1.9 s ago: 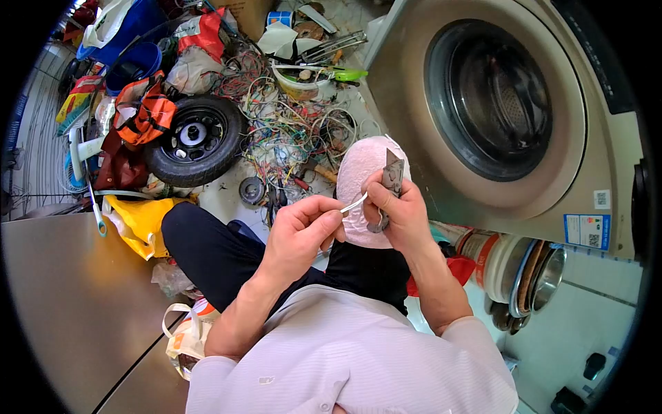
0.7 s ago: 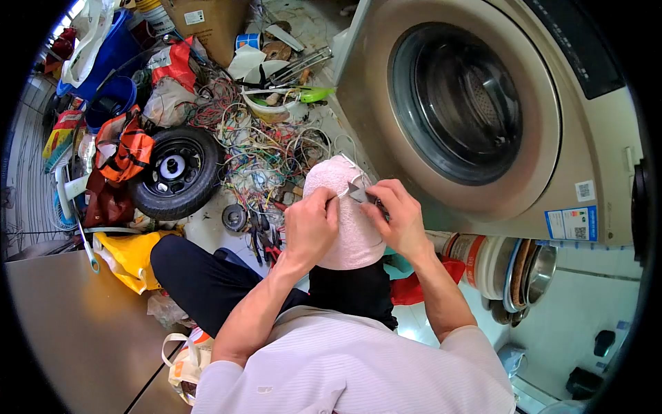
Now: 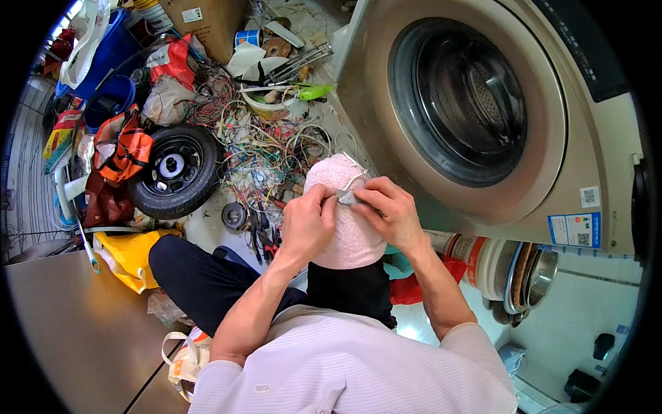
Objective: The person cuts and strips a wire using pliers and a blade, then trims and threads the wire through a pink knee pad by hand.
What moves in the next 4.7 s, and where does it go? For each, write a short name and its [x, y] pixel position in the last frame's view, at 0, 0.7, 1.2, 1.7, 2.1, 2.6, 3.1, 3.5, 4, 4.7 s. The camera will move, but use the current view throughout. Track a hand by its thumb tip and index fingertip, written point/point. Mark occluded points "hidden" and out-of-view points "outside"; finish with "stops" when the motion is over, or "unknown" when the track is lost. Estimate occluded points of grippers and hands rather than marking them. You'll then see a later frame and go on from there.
metal utility knife: [364, 204] [359, 210] [358, 208] [367, 205] [358, 212] [363, 209] [361, 209] [364, 211] [359, 213] [357, 219]
short white wire: [340, 193] [336, 199] [336, 200] [335, 215] [334, 205] [333, 217] [336, 206] [333, 220] [335, 224] [333, 216]
left hand: [333, 199]/[330, 198] [328, 205]/[326, 204] [330, 205]/[328, 205] [327, 220]/[327, 219] [329, 210]/[327, 208] [329, 222]/[329, 221] [331, 210]/[331, 205] [328, 227]/[328, 227] [332, 233]/[329, 232] [333, 228]/[331, 222]
right hand: [358, 209]/[359, 194] [356, 216]/[357, 202] [355, 216]/[357, 200] [362, 211]/[365, 196] [357, 218]/[356, 203] [360, 215]/[362, 201] [358, 217]/[358, 202] [359, 217]/[361, 203] [354, 220]/[357, 207] [360, 222]/[355, 209]

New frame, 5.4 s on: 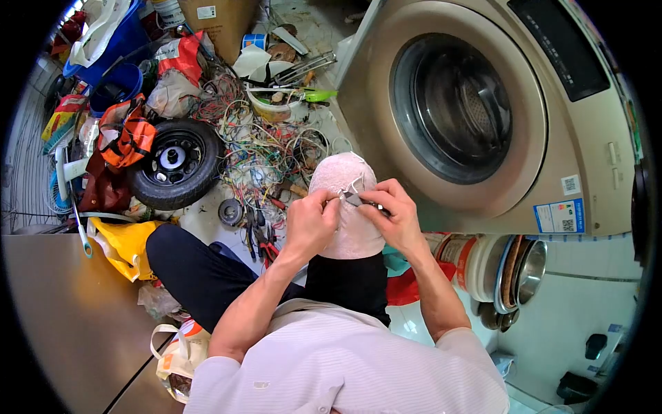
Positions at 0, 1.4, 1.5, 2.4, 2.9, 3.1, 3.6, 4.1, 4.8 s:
short white wire: [337, 198] [321, 226] [321, 225] [326, 222] [334, 210] [341, 211] [333, 211] [334, 215] [333, 218]
left hand: [335, 200]/[334, 200] [337, 203]/[341, 204] [336, 201]/[340, 202] [342, 203]/[345, 208] [338, 202]/[336, 199] [339, 209]/[336, 207] [343, 200]/[341, 196] [345, 204]/[344, 201] [338, 207]/[340, 207]

